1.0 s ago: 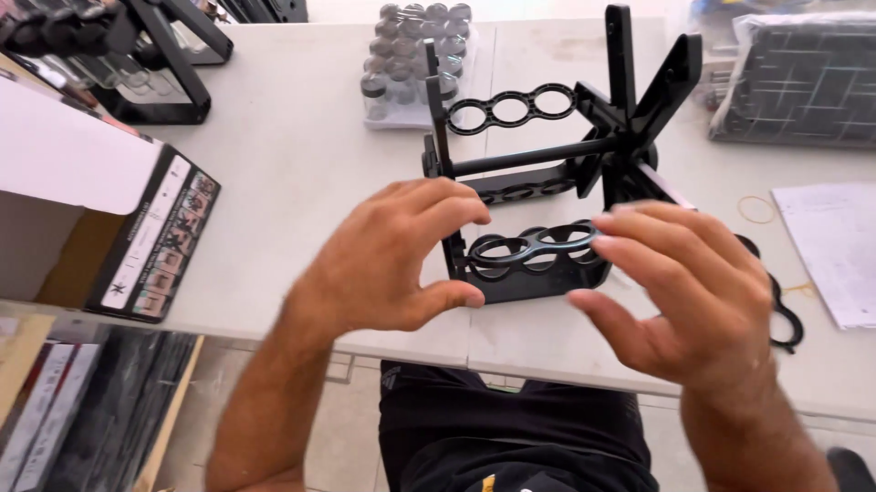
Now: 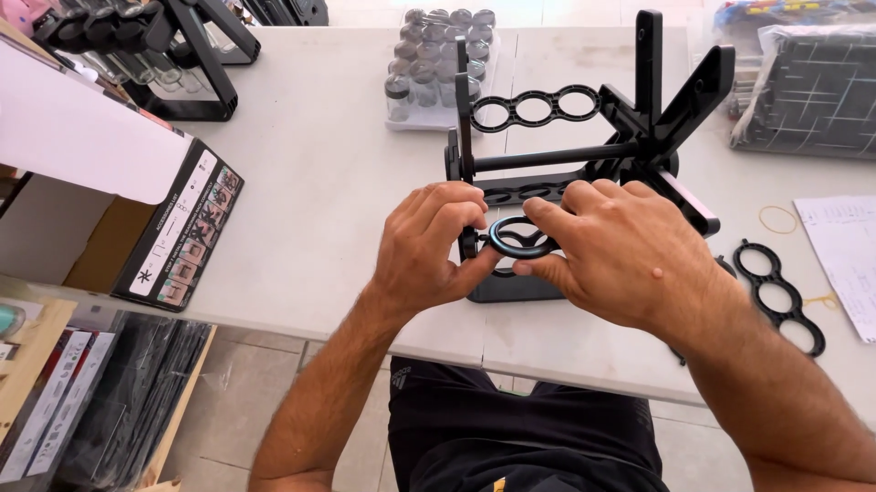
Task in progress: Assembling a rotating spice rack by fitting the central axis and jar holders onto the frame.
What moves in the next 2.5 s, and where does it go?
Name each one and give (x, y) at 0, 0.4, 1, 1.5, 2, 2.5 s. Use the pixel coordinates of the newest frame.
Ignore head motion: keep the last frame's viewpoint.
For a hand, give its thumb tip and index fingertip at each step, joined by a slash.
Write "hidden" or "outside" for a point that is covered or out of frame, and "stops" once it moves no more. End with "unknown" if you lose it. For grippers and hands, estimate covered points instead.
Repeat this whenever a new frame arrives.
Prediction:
black three-ring jar holder: (564, 236) (566, 237) (578, 235) (554, 252) (562, 247) (562, 247)
black three-ring jar holder: hidden hidden (696, 298) (696, 298) (711, 309) (747, 308)
left hand: (494, 230)/(475, 227) (502, 236)/(478, 227) (534, 304)/(500, 210) (514, 334)/(512, 266) (515, 308)/(510, 290) (540, 362)/(539, 359)
right hand: (515, 270)/(536, 211) (515, 266)/(532, 205) (515, 218)/(552, 226) (508, 280)/(521, 225) (662, 333)/(727, 328) (763, 339)/(799, 338)

